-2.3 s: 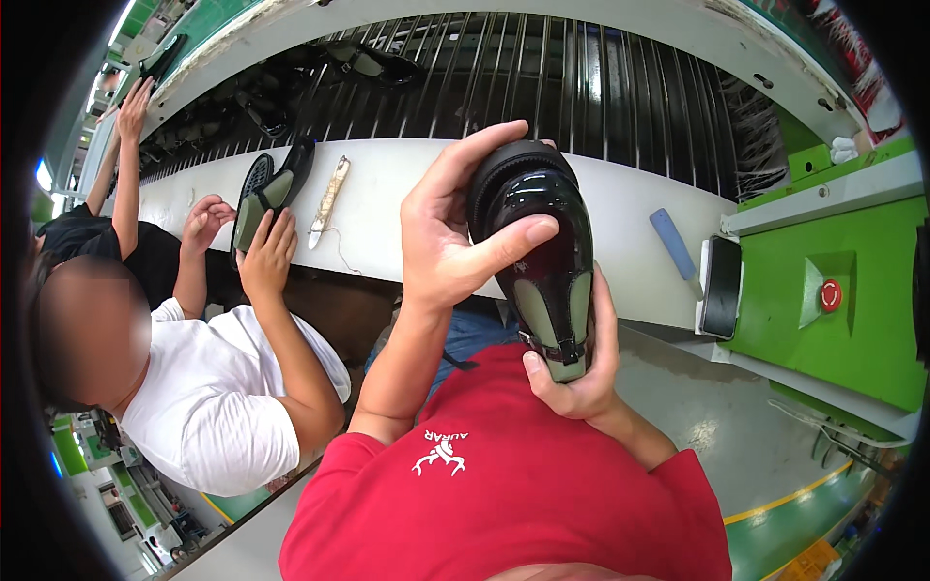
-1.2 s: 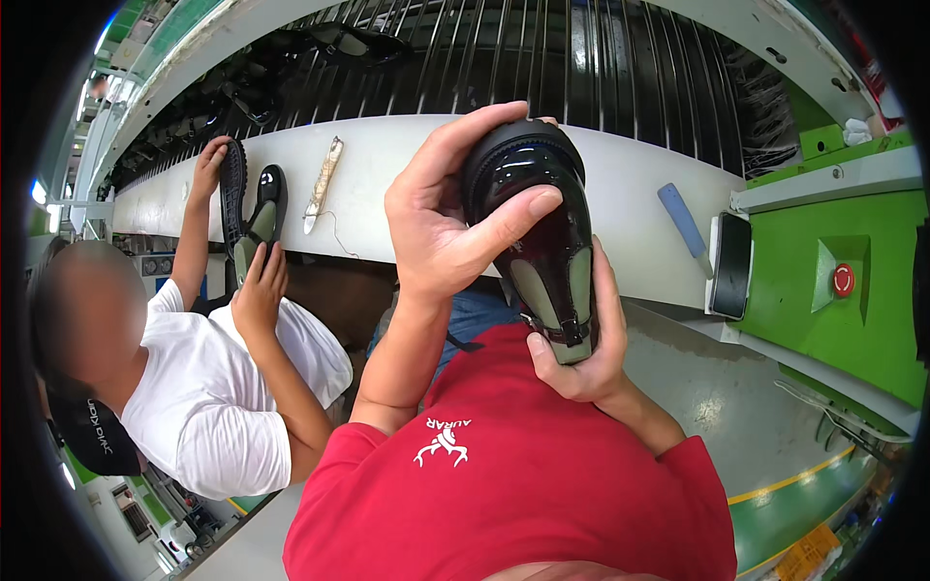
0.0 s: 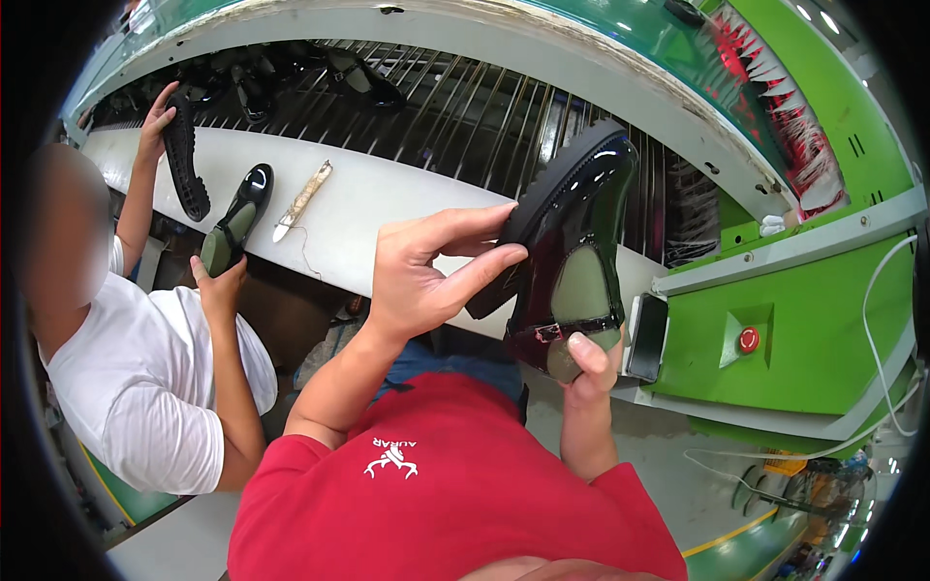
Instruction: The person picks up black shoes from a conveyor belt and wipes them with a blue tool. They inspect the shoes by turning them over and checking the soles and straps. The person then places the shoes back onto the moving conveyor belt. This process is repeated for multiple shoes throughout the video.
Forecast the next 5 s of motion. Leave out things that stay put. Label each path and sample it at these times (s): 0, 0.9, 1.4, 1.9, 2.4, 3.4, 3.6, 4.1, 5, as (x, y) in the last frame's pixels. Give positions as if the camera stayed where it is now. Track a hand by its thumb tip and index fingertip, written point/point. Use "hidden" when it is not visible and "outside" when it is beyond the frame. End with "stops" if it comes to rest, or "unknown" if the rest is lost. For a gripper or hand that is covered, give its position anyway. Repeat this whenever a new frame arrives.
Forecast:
black patent strap shoe on green last: (567, 250) (511, 232) (425, 322) (439, 309) (477, 252) (477, 196) (489, 204) (526, 227) (492, 206)
left hand: (510, 253)/(509, 209) (486, 223)/(455, 161) (374, 255)/(403, 238) (408, 243)/(431, 220) (476, 186)/(470, 145) (313, 99)/(419, 56) (312, 92)/(446, 40) (380, 167)/(423, 133) (499, 187)/(480, 150)
right hand: (577, 340)/(583, 254) (498, 330)/(563, 240) (454, 311)/(466, 253) (495, 276)/(488, 262) (537, 172)/(534, 176) (530, 321)/(584, 259) (560, 337)/(588, 266) (612, 263)/(640, 209) (564, 143)/(515, 147)

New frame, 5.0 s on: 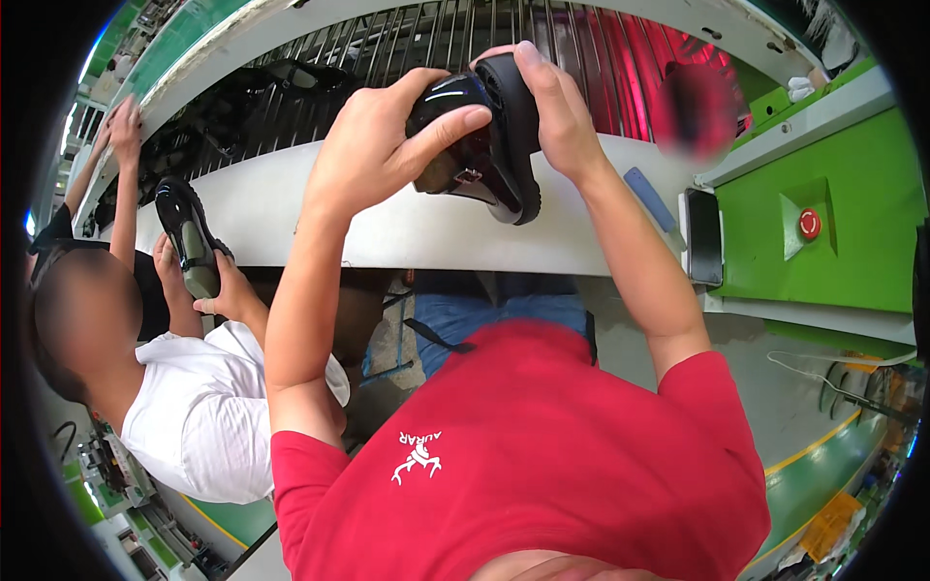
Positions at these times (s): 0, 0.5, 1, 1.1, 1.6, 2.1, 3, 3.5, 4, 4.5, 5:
black patent strap shoe on green last: (480, 138) (494, 138) (495, 134) (496, 134) (524, 149) (500, 213) (476, 238) (496, 228) (543, 243) (558, 221) (518, 201)
left hand: (475, 115)/(447, 87) (481, 123)/(454, 80) (503, 121)/(478, 76) (506, 124)/(484, 74) (541, 177)/(520, 94) (510, 257)/(495, 160) (511, 279)/(473, 231) (491, 272)/(469, 217) (532, 268)/(541, 210) (538, 263)/(540, 195) (482, 239)/(466, 174)
right hand: (527, 47)/(485, 71) (607, 72)/(535, 58) (590, 65)/(526, 58) (582, 63)/(515, 59) (597, 97)/(538, 93) (520, 226)/(506, 155) (526, 278)/(490, 235) (543, 240)/(536, 183) (578, 274)/(573, 211) (581, 277)/(628, 150) (556, 242)/(555, 163)

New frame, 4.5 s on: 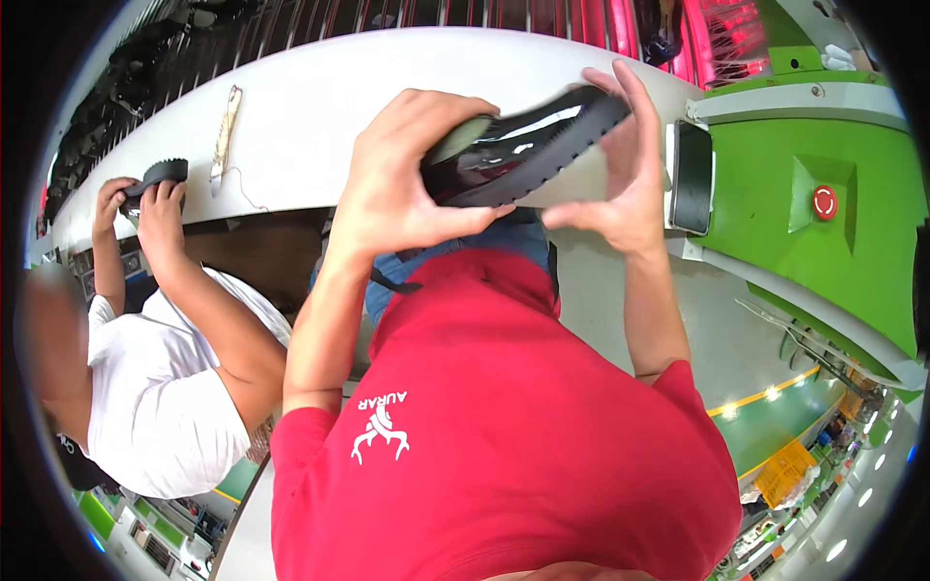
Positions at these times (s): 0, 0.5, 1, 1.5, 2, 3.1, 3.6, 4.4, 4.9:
black patent strap shoe on green last: (516, 148) (468, 117) (464, 101) (461, 98) (430, 110) hidden hidden hidden hidden
left hand: (488, 199)/(492, 112) (419, 165)/(396, 87) (444, 138)/(402, 75) (438, 140)/(405, 82) (422, 156)/(354, 76) (387, 108)/(374, 94) (366, 105)/(350, 78) (483, 140)/(466, 115) (456, 148)/(442, 126)
right hand: (543, 222)/(620, 65) (514, 168)/(517, 71) (498, 162)/(535, 52) (493, 163)/(537, 56) (528, 100)/(526, 80) unknown

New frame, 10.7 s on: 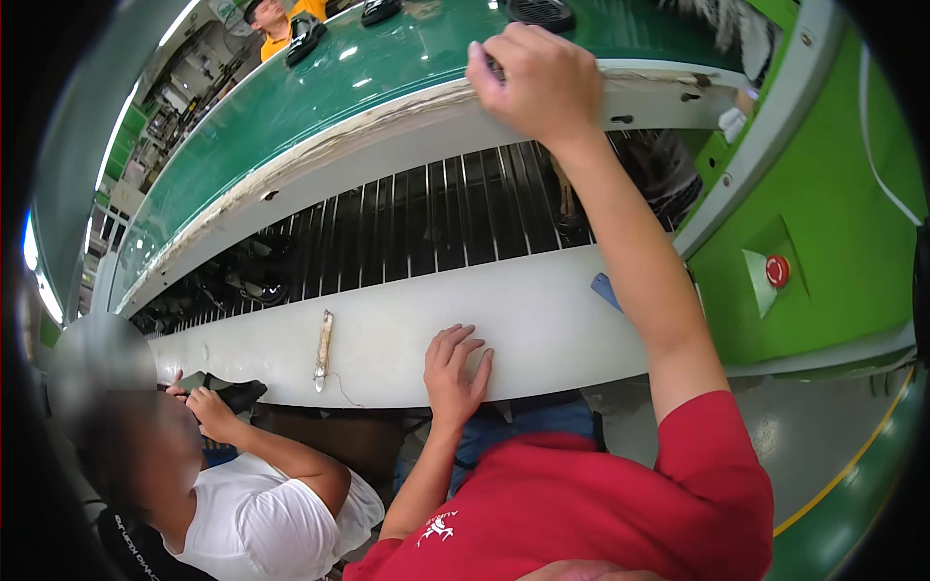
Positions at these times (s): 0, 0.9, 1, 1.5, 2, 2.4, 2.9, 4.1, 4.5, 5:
right hand: (480, 52)/(498, 63) (491, 49)/(503, 51) (494, 51)/(505, 51) (501, 48)/(514, 52) (511, 41)/(522, 43) (490, 37)/(499, 31) outside (445, 278)/(446, 275) (447, 277)/(449, 275) (455, 276)/(456, 274)

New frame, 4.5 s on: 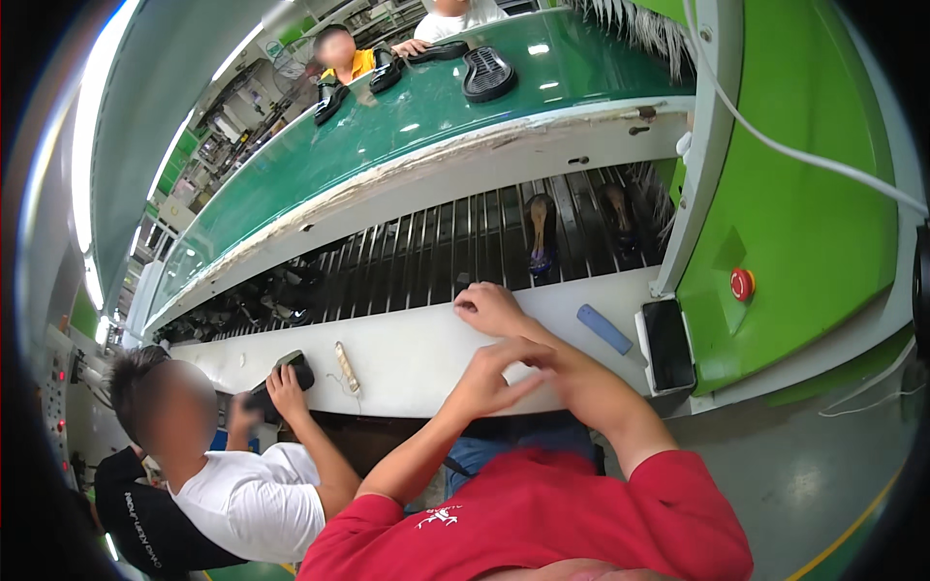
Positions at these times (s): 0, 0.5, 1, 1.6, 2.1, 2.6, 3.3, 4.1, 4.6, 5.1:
black rubber sole: hidden (654, 59) (654, 59) (654, 59) (654, 59) (654, 59) (655, 41) (523, 282) (511, 338) (514, 296)
left hand: (545, 375)/(551, 354) (475, 445)/(527, 421) (474, 378)/(496, 345) (469, 354)/(476, 319) (458, 318)/(456, 305) (454, 413)/(466, 390) (408, 478)/(417, 465) (482, 255)/(465, 209) (490, 347)/(494, 323) (500, 261)/(509, 253)
right hand: (457, 310)/(460, 309) (463, 310)/(465, 308) (462, 312)/(466, 311) (465, 313)/(469, 312) (464, 312)/(465, 310) (448, 315)/(445, 308) (644, 66)/(682, 52) (505, 216)/(527, 164) (521, 348)/(522, 315) (527, 270)/(535, 260)

